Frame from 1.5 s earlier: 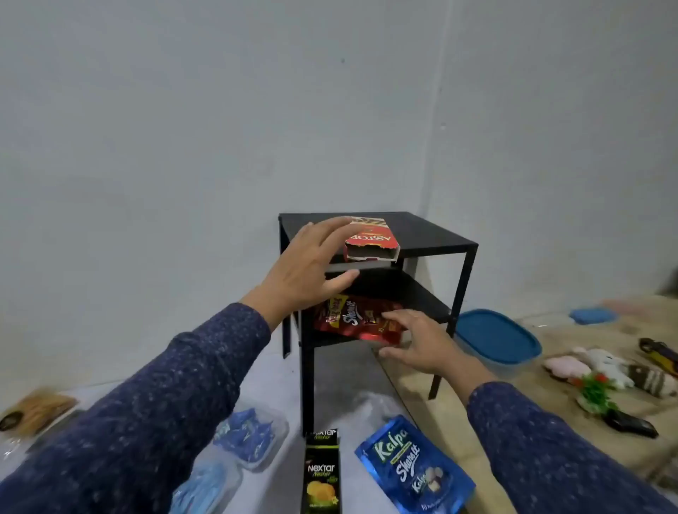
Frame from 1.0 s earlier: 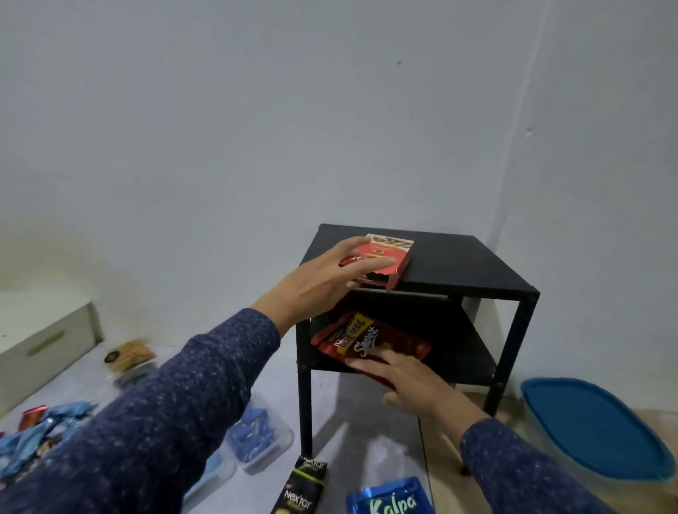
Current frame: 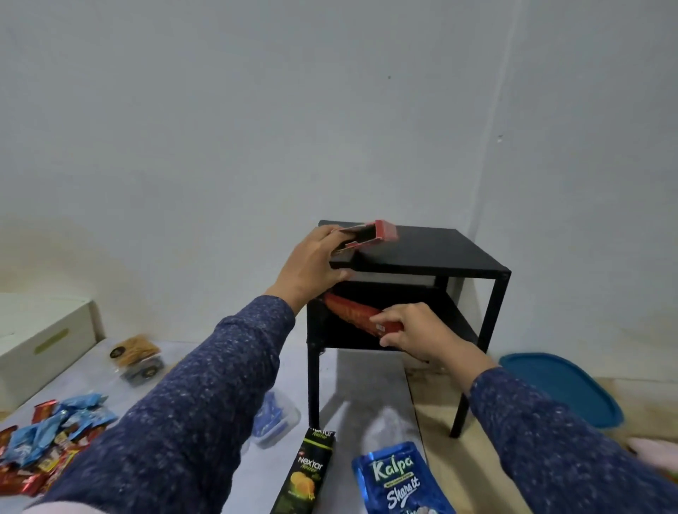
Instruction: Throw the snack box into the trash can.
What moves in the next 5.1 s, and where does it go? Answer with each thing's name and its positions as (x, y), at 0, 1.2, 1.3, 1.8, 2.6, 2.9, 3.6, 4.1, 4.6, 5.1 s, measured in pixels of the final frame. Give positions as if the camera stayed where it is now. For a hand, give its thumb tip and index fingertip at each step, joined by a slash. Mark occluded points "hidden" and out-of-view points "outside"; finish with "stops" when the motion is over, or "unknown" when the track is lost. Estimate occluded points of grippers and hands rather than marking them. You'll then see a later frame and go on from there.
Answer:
red snack pouch: (358, 315) outside outside hidden hidden hidden hidden hidden hidden hidden
left hand: (351, 273)/(350, 234) outside unknown
right hand: (381, 341)/(370, 317) outside outside unknown

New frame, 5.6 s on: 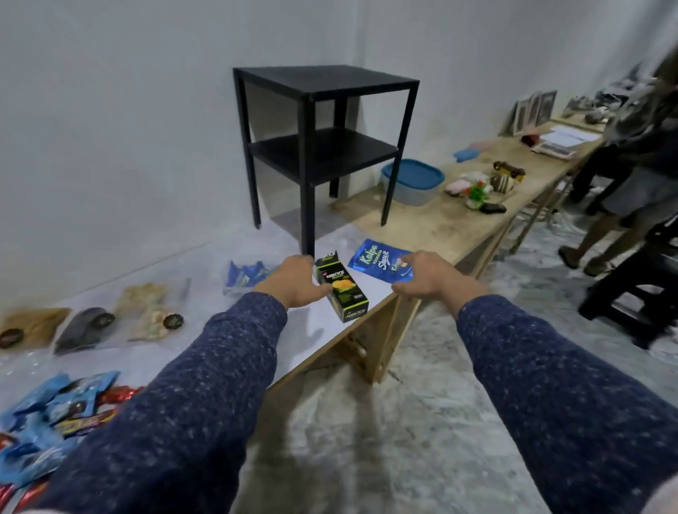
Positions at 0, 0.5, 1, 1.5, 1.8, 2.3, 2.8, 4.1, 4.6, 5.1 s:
black Nextar snack box: (341, 286) (341, 286) (335, 280) (342, 282) (342, 280) (286, 273) outside hidden hidden hidden
blue Kalpa snack pouch: (381, 261) (381, 261) (390, 259) (391, 262) (385, 264) (348, 250) outside hidden hidden hidden
left hand: (330, 284)/(310, 265) (378, 288)/(360, 271) (371, 289)/(352, 269) (368, 288)/(348, 263) (364, 287)/(347, 261) (319, 280)/(296, 242) outside unknown
right hand: (392, 286)/(403, 267) (388, 283)/(388, 259) (387, 284)/(378, 270) (387, 275)/(380, 257) (388, 270)/(369, 257) (355, 259)/(338, 261) outside unknown

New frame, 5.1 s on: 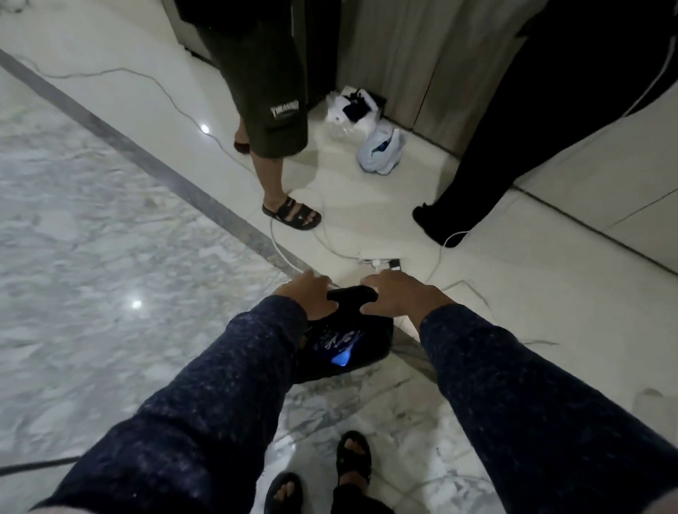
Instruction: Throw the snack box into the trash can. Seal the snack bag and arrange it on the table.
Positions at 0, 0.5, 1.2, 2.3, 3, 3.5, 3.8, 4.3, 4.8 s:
left hand: (334, 302)/(326, 280) (554, 139)/(492, 81) unknown
right hand: (361, 308)/(361, 277) (671, 178)/outside unknown

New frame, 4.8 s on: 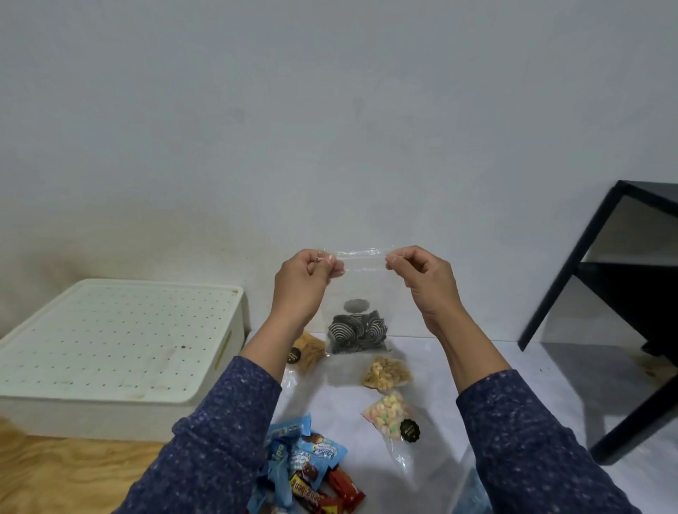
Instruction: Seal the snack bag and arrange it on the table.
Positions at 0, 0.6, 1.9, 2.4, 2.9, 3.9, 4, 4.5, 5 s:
clear bag of dark striped cookies: (357, 314) (368, 316) (364, 317) (370, 317) (365, 318) (417, 319) (427, 322) (433, 326) (431, 327)
left hand: (328, 256)/(336, 258) (340, 256)/(348, 259) (369, 263)/(369, 261) (362, 251)/(362, 264) (356, 261)/(344, 245) (396, 293)/(410, 285) (406, 295)/(419, 287) (419, 307)/(427, 299) (422, 313)/(423, 301)
right hand: (389, 258)/(388, 261) (384, 258)/(384, 261) (374, 265)/(373, 264) (369, 266)/(371, 264) (372, 268)/(372, 258) (431, 297)/(426, 281) (438, 300)/(436, 283) (447, 307)/(441, 299) (449, 317)/(443, 303)

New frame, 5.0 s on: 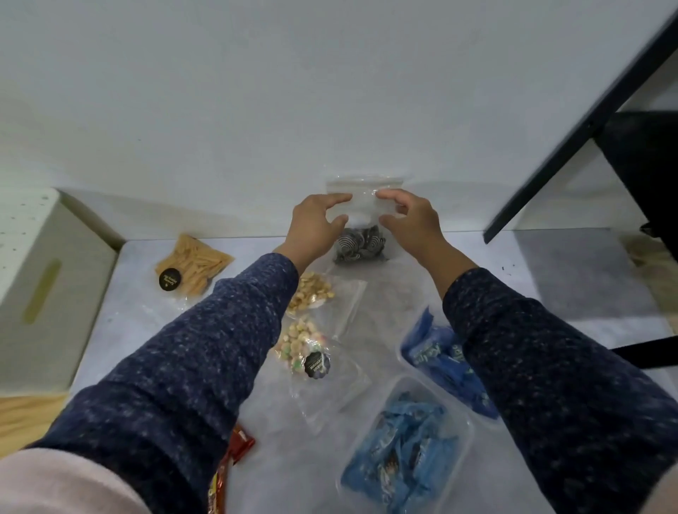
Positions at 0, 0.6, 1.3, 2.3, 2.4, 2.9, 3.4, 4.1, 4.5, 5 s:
clear bag of yellow puffs: (315, 294) (303, 291) (188, 301) (179, 259) (184, 254) (176, 272) (168, 291) (167, 320) (157, 324) (162, 319)
left hand: (343, 214)/(347, 194) (325, 351)/(323, 314) (113, 245)/(116, 251) (6, 176)/(24, 174) (15, 176)/(30, 173) (30, 188)/(29, 186) (34, 206)/(25, 215) (63, 242)/(42, 250) (77, 242)/(74, 247) (89, 232)/(97, 231)
right hand: (383, 217)/(377, 195) (338, 309)/(333, 292) (193, 268)/(200, 257) (148, 171)/(140, 191) (149, 167)/(141, 185) (150, 202)/(128, 205) (116, 217)/(95, 211) (94, 242)/(85, 240) (96, 249)/(91, 253) (102, 238)/(39, 216)

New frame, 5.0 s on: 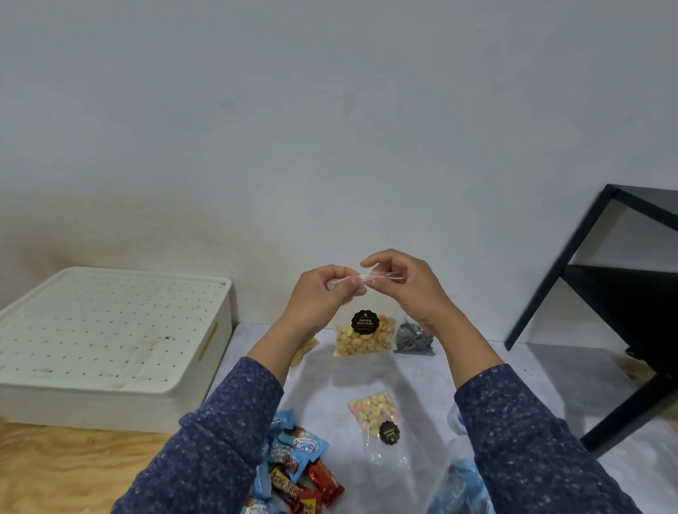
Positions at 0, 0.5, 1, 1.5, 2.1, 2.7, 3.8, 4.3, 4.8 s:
clear bag of yellow puffs: (364, 326) (348, 325) (331, 326) (351, 343) (360, 327) (359, 321) (342, 323) hidden hidden
clear bag of orange snack sticks: (304, 351) (304, 351) (304, 351) (304, 351) (304, 351) (304, 351) (273, 335) (282, 345) (346, 323)
left hand: (360, 279)/(361, 279) (337, 271)/(347, 274) (319, 266)/(326, 268) (340, 321)/(353, 308) (345, 320)/(355, 304) (345, 322)/(345, 303) (262, 355)/(268, 344) (297, 299)/(298, 295) (331, 274)/(334, 270)
right hand: (365, 281)/(363, 268) (353, 283)/(347, 276) (350, 296)/(333, 290) (369, 315)/(361, 306) (372, 314)/(366, 308) (381, 315)/(376, 299) (280, 397)/(276, 361) (323, 306)/(320, 306) (387, 277)/(383, 283)

